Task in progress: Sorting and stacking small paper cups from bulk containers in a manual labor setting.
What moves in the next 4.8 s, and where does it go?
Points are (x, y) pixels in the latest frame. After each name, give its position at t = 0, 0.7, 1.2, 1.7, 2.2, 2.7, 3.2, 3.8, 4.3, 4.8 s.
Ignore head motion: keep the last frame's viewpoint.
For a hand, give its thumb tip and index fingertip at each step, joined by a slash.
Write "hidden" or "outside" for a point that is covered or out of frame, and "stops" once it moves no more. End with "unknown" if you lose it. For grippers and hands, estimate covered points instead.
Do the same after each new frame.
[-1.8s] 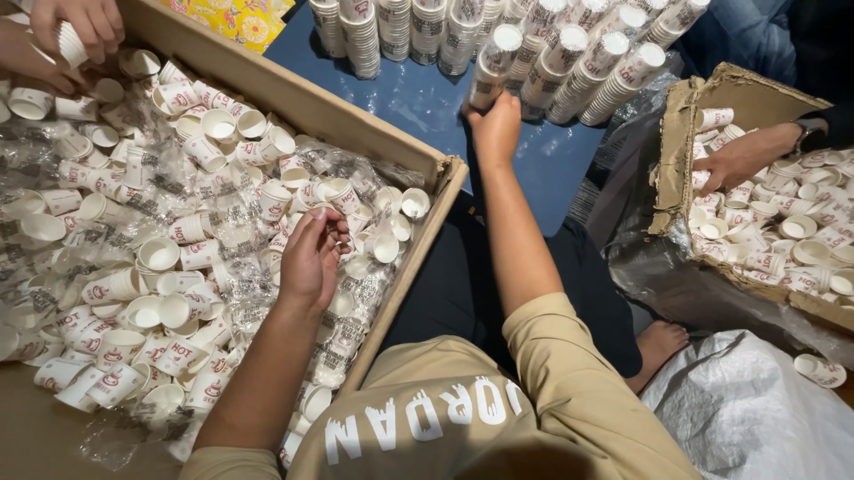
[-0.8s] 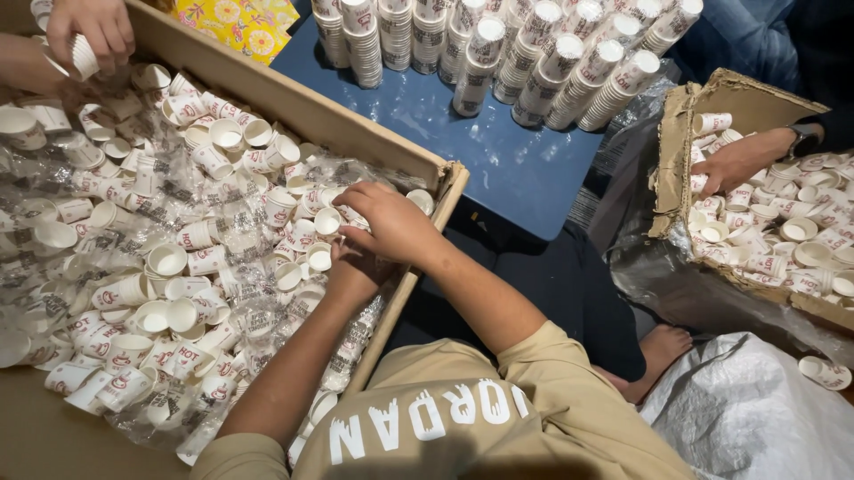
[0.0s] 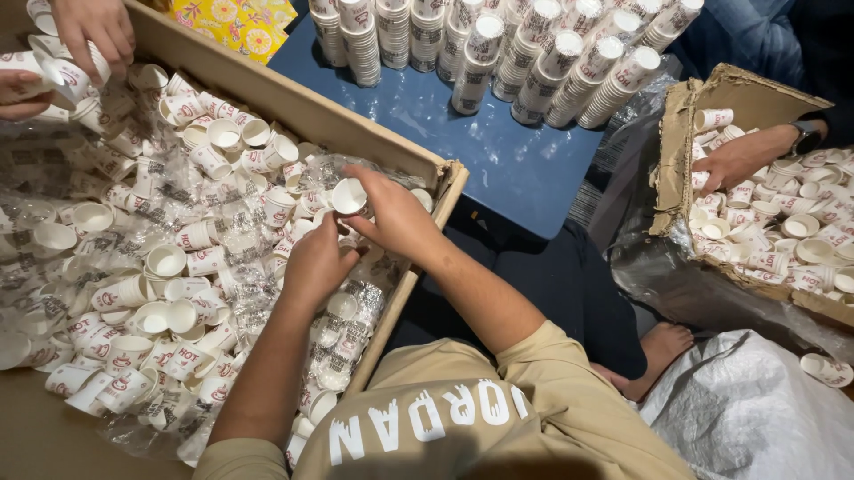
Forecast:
stack of nested paper cups: (351, 197) (350, 198) (350, 202) (348, 202) (340, 219) (353, 197) (350, 202) (341, 209) stops
left hand: (362, 246)/(340, 215) (355, 266)/(347, 248) (339, 246)/(331, 237) (339, 248)/(337, 241) (338, 226)/(340, 220) (348, 240)/(352, 224) (302, 212)/(302, 223) (321, 211)/(321, 196) (337, 257)/(331, 254) (330, 268)/(327, 255)
right hand: (345, 225)/(343, 171) (345, 223)/(345, 173) (348, 225)/(344, 176) (349, 227)/(342, 177) (351, 246)/(345, 205) (348, 221)/(351, 180) (351, 223)/(351, 181) (351, 242)/(333, 193) (347, 238)/(338, 197) (347, 238)/(339, 197)

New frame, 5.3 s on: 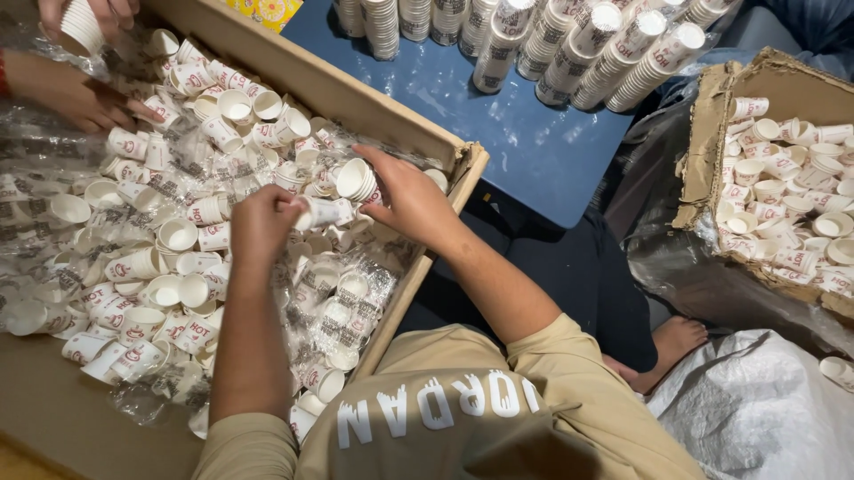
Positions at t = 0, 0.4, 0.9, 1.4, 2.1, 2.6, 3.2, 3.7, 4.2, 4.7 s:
stack of nested paper cups: (356, 181) (357, 210) (351, 216) (345, 209) (356, 175) (356, 173) (361, 198) (362, 180) (360, 183) (365, 167)
white paper cup with red print: hidden hidden hidden hidden hidden hidden hidden (347, 192) (306, 162) hidden
left hand: (303, 207)/(298, 206) (318, 201)/(316, 191) (336, 209)/(331, 198) (328, 202)/(324, 187) (303, 226)/(298, 210) (318, 211)/(290, 172) (302, 183)/(300, 193) (334, 199)/(328, 183) (296, 176)/(299, 172) (315, 175)/(321, 175)
right hand: (363, 214)/(358, 147) (363, 227)/(339, 180) (380, 227)/(329, 193) (375, 230)/(335, 181) (364, 216)/(353, 146) (360, 209)/(354, 138) (372, 226)/(352, 173) (358, 215)/(355, 148) (371, 207)/(360, 160) (362, 199)/(361, 147)

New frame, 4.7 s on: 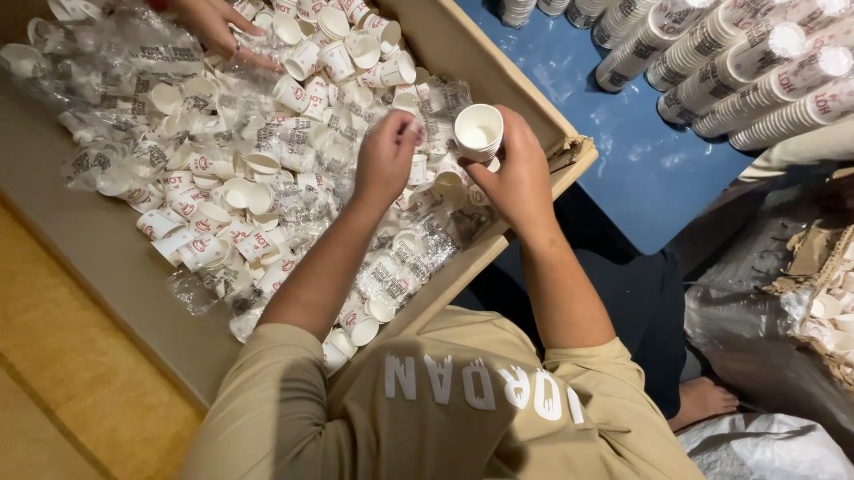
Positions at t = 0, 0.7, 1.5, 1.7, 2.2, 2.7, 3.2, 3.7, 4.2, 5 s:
stack of nested paper cups: (479, 133) (481, 133) (454, 159) (459, 148) (455, 149) (467, 139) (440, 158) (459, 141) (447, 160) (492, 124)
left hand: (416, 129)/(419, 131) (448, 168)/(430, 125) (448, 160)/(453, 150) (417, 126)/(418, 126) (444, 190)/(423, 170) (419, 177)/(406, 132) (415, 137)/(436, 121) (413, 191)/(420, 177) (398, 128)/(403, 123) (455, 189)/(448, 192)
right hand: (463, 165)/(483, 111) (464, 161)/(489, 107) (456, 192)/(462, 112) (450, 193)/(457, 122) (448, 190)/(460, 111) (455, 182)/(480, 99) (452, 198)/(443, 120) (451, 176)/(468, 108) (457, 203)/(460, 117) (471, 166)/(520, 81)

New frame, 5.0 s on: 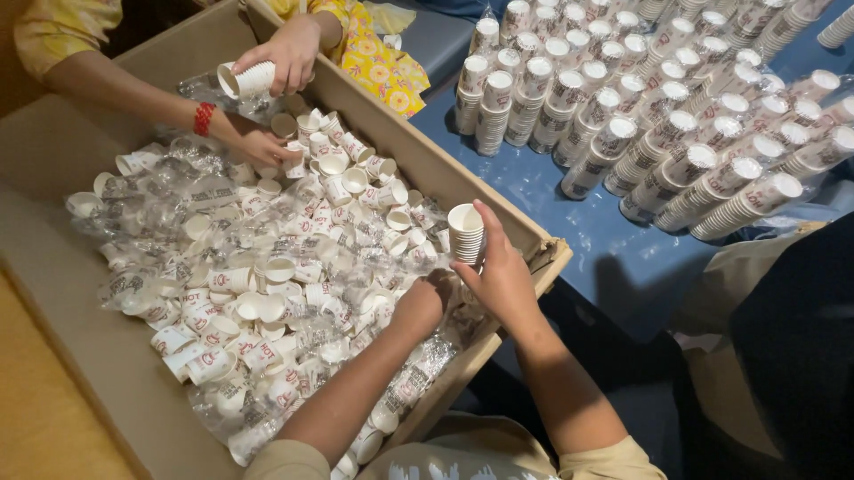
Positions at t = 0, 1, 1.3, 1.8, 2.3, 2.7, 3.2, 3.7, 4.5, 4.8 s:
stack of nested paper cups: (466, 233) (445, 257) (445, 252) (467, 226) (447, 243) (442, 256) (449, 244) stops
left hand: (446, 287)/(441, 291) (392, 244)/(393, 239) (423, 262)/(433, 244) (470, 282)/(465, 258) (372, 226)/(374, 231) (444, 264)/(430, 231) (429, 308)/(403, 281) (435, 293)/(427, 283) (430, 270)/(417, 258) (378, 235)/(366, 218)
right hand: (454, 267)/(483, 201) (457, 287)/(455, 235) (449, 292)/(447, 242) (458, 262)/(483, 223) (449, 273)/(459, 225) (448, 288)/(454, 235) (441, 281)/(456, 231) (440, 283)/(452, 237) (440, 282)/(454, 235) (447, 279)/(460, 233)

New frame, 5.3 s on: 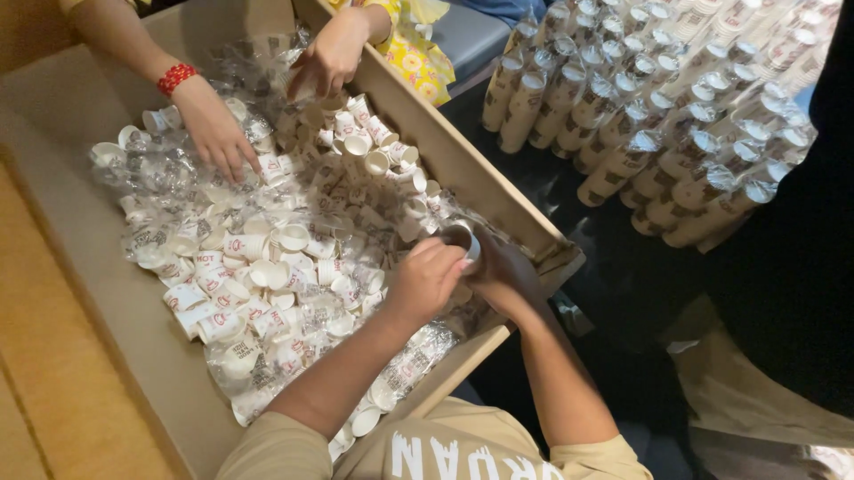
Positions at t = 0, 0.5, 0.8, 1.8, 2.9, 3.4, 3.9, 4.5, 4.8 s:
stack of nested paper cups: (460, 247) (487, 228) (490, 228) (459, 249) (479, 228) (482, 227) (493, 229) (455, 250) (498, 216)
left hand: (460, 259)/(460, 252) (433, 242)/(430, 217) (460, 260)/(456, 265) (455, 255)/(451, 216) (442, 301)/(434, 301) (447, 280)/(438, 294) (406, 233)/(414, 224) (427, 235)/(427, 209) (397, 218)/(402, 194)
right hand: (465, 280)/(471, 230) (464, 252)/(487, 216) (469, 251)/(493, 216) (461, 281)/(465, 238) (465, 259)/(483, 221) (465, 259)/(484, 225) (475, 249)/(502, 216) (468, 276)/(466, 233) (467, 254)/(488, 216)

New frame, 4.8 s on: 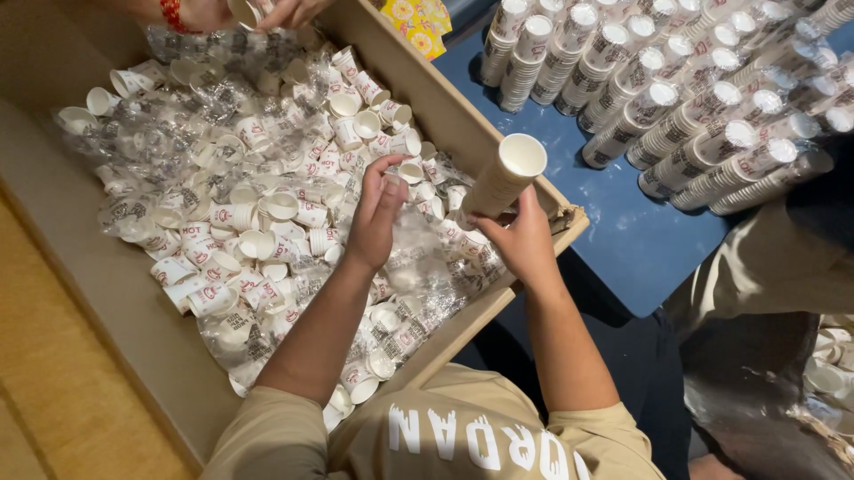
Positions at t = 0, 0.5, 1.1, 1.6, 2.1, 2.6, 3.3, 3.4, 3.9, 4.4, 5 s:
stack of nested paper cups: (503, 179) (535, 179) (527, 188) (504, 200) (519, 194) (524, 197) (509, 201) (512, 198) stops
left hand: (394, 182)/(399, 156) (429, 215)/(409, 184) (461, 243)/(440, 189) (449, 230)/(444, 197) (426, 208)/(431, 184) (455, 233)/(433, 173) (456, 244)/(436, 177) (456, 247)/(437, 177) (461, 251)/(449, 183) (456, 247)/(443, 179) (463, 249)/(458, 187)
right hand: (470, 220)/(492, 179) (491, 213)/(525, 182) (484, 216)/(508, 192) (469, 229)/(484, 201) (476, 223)/(497, 200) (484, 218)/(514, 179) (467, 231)/(492, 189) (475, 232)/(496, 190) (483, 222)/(504, 193) (486, 229)/(507, 188) (482, 233)/(499, 197)

